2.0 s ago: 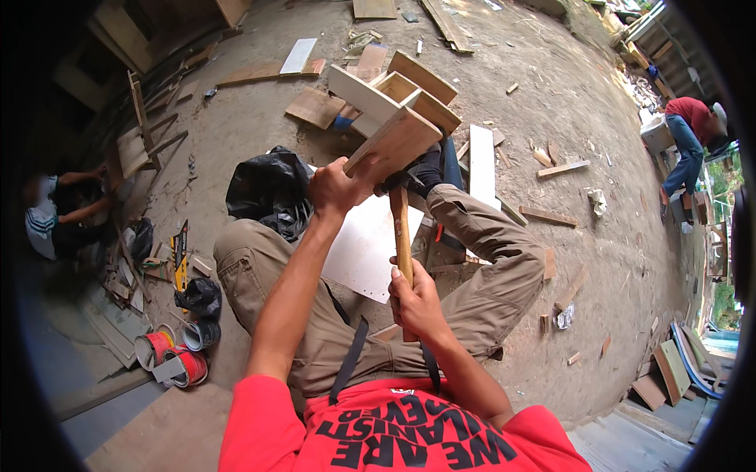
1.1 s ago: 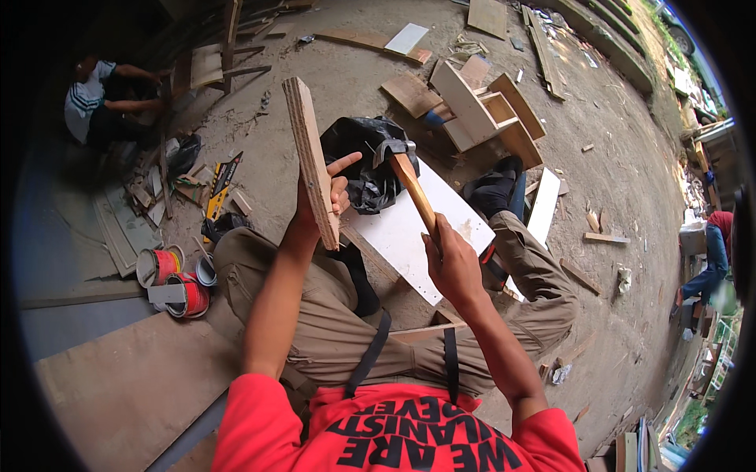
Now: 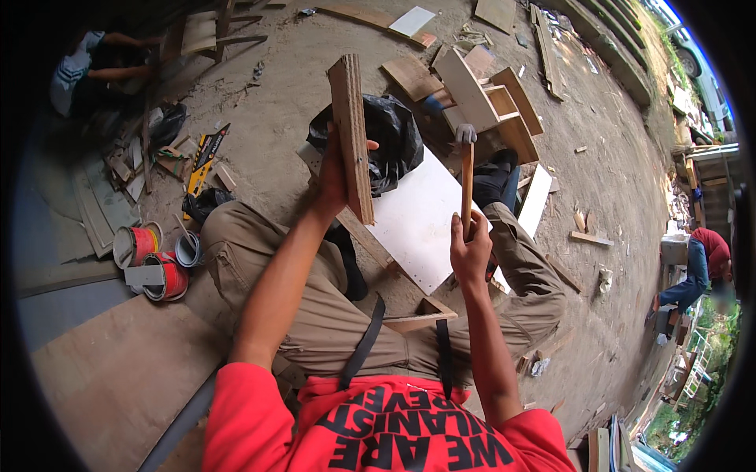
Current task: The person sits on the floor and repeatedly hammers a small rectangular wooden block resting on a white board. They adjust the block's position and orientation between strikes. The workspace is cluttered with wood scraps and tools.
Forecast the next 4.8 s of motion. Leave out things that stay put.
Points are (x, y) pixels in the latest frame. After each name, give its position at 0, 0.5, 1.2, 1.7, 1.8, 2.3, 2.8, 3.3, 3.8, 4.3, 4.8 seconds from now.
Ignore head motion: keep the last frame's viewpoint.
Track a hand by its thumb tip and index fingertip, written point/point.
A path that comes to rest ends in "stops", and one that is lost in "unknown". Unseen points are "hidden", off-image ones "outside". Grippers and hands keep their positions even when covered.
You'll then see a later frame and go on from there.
claw hammer with wooden handle: (467, 179) (499, 209) (491, 210) (491, 209) (491, 209) (493, 211) (497, 213) (509, 217) (526, 230) (512, 224) (508, 221)
rectangular plywood block: (352, 139) (442, 201) (429, 212) (429, 212) (429, 212) (429, 212) (429, 212) (437, 203) (457, 173) (432, 180) (433, 180)
left hand: (329, 126)/(372, 140) (436, 187)/(411, 204) (391, 156)/(393, 152) (388, 172)/(392, 163) (387, 171)/(391, 163) (364, 120)/(361, 115) (416, 157)/(407, 156) (458, 220)/(447, 160) (447, 163)/(460, 146) (413, 193)/(414, 195) (448, 190)/(452, 163)
right hand: (454, 219)/(466, 214) (481, 239)/(479, 241) (475, 238)/(476, 238) (475, 237)/(476, 237) unknown

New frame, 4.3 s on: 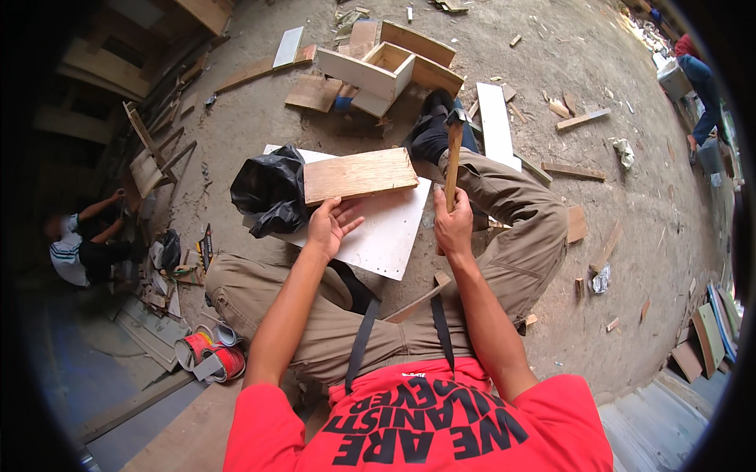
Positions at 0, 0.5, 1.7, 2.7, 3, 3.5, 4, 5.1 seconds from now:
claw hammer with wooden handle: (452, 165) (441, 167) (471, 161) (461, 164) (439, 194) (459, 171) (457, 177) (404, 237)
rectangular plywood block: (359, 175) (361, 174) (379, 169) (379, 170) (378, 169) (379, 170) (379, 166) (349, 183)
left hand: (340, 200)/(348, 199) (375, 174)/(363, 150) (380, 160)/(364, 146) (383, 161)/(365, 145) (383, 160)/(365, 144) (384, 162)/(365, 146) (409, 183)/(375, 144) (336, 206)/(356, 165)
right hand: (437, 190)/(443, 191) (437, 199)/(443, 195) (453, 208)/(458, 213) (446, 218)/(450, 219) (433, 228)/(439, 229) (437, 217)/(442, 220) (457, 210)/(444, 217) (445, 265)/(426, 240)

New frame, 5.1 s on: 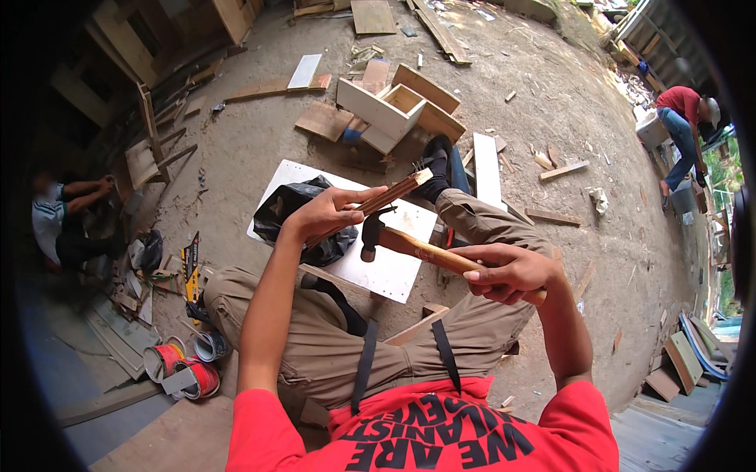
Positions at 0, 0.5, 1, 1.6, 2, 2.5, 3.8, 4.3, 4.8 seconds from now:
claw hammer with wooden handle: (431, 254) (433, 256) (437, 264) (448, 237) (440, 238) (447, 230) (406, 230) (388, 229) (429, 217)
rectangular plywood block: (372, 205) (375, 207) (380, 212) (384, 203) (380, 191) (361, 178) (392, 218) stops
left hand: (366, 222)/(379, 190) (371, 221)/(383, 193) (370, 232)/(382, 203) (368, 214)/(380, 212) (362, 202)/(381, 190) (365, 185)/(368, 184) (368, 198)/(368, 201) (354, 193)/(354, 203) (325, 196)/(317, 194)
right hand: (469, 276)/(446, 258) (470, 279)/(448, 260) (473, 284)/(453, 267) (489, 265)/(466, 248) (472, 272)/(454, 249) (454, 271)/(453, 238) (428, 271)/(424, 238) (404, 267)/(405, 234) (428, 253)/(436, 234)

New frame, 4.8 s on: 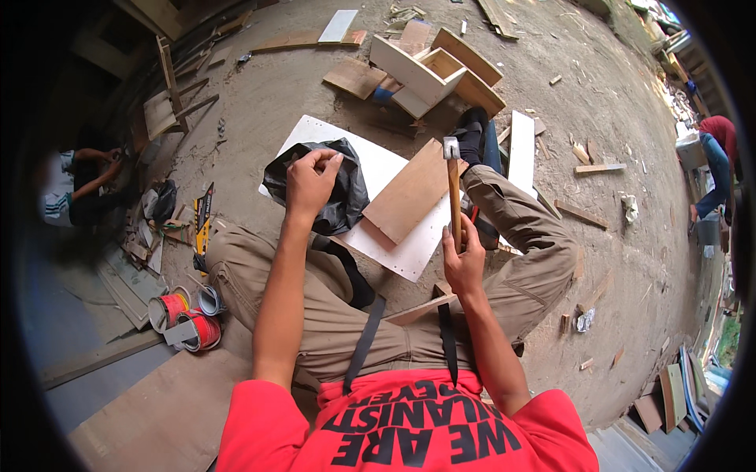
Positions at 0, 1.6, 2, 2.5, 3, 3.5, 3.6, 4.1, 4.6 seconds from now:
claw hammer with wooden handle: (455, 195) (465, 194) (461, 189) (459, 192) (475, 155) (509, 148) (472, 177) (473, 191) (496, 192)
left hand: (343, 158)/(336, 155) (435, 185)/(413, 155) (435, 185)/(415, 155) (434, 186)/(415, 156) (434, 185)/(415, 155) (434, 185)/(414, 155) (434, 186)/(415, 156) (434, 186)/(416, 157) (444, 194)/(416, 157)
right hand: (447, 233)/(460, 213) (465, 223)/(470, 211) (464, 222)/(471, 207) (461, 223)/(466, 211) (466, 194)/(467, 185) (483, 196)/(483, 178) (461, 209)/(465, 195) (463, 215)/(463, 209) (477, 223)/(470, 225)

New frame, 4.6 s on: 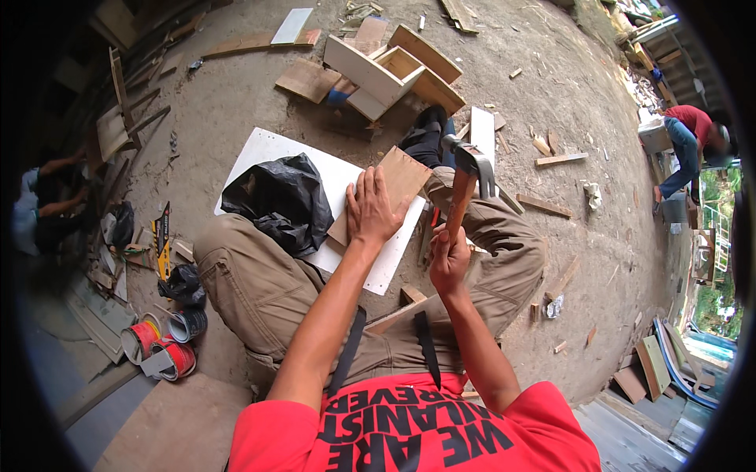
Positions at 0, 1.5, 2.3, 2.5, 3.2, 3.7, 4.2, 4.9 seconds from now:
claw hammer with wooden handle: (462, 198) (440, 278) (452, 260) (436, 221) (431, 243) (392, 251) (376, 236) (385, 236)
rectangular plywood block: (379, 197) (383, 229) (388, 208) (377, 186) (376, 222) stops
left hand: (407, 201)/(377, 165) (339, 253)/(378, 205) (345, 243)/(368, 218) (376, 221)/(388, 211) (382, 215)/(365, 183) (371, 213)/(368, 209) (341, 196)/(345, 198) (372, 213)/(361, 216)
right hand: (444, 232)/(437, 233) (483, 313)/(464, 312) (481, 301)/(465, 304) (438, 257)/(433, 261) (439, 287)/(442, 269) (406, 294)/(409, 274) (393, 276)/(398, 260) (391, 272)/(395, 254)

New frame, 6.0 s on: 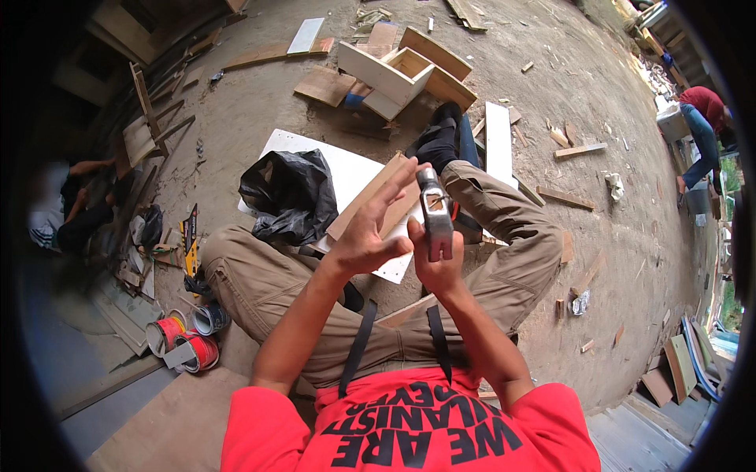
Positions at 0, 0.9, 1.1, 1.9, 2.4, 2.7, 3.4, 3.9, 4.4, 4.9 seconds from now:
claw hammer with wooden handle: (436, 224) (460, 204) (463, 191) (427, 189) (425, 187) (428, 185) (433, 192) (440, 190) (467, 192) (456, 188)
rectangular plywood block: (374, 203) (381, 209) (383, 216) (370, 218) (368, 219) (370, 218) (383, 210) (384, 208) (384, 208) (379, 211)
left hand: (408, 239)/(408, 156) (405, 226)/(378, 177) (401, 229)/(373, 190) (394, 230)/(370, 203) (392, 233)/(370, 200) (392, 234)/(371, 196) (411, 220)/(383, 180) (410, 220)/(383, 180) (406, 226)/(382, 183) (389, 229)/(381, 194)
right hand: (410, 226)/(417, 237) (453, 202)/(455, 202) (454, 195)/(457, 192) (428, 198)/(437, 198) (426, 196)/(438, 198) (429, 196)/(439, 197) (432, 203)/(437, 196) (435, 201)/(442, 197) (460, 192)/(462, 194) (449, 197)/(455, 189)

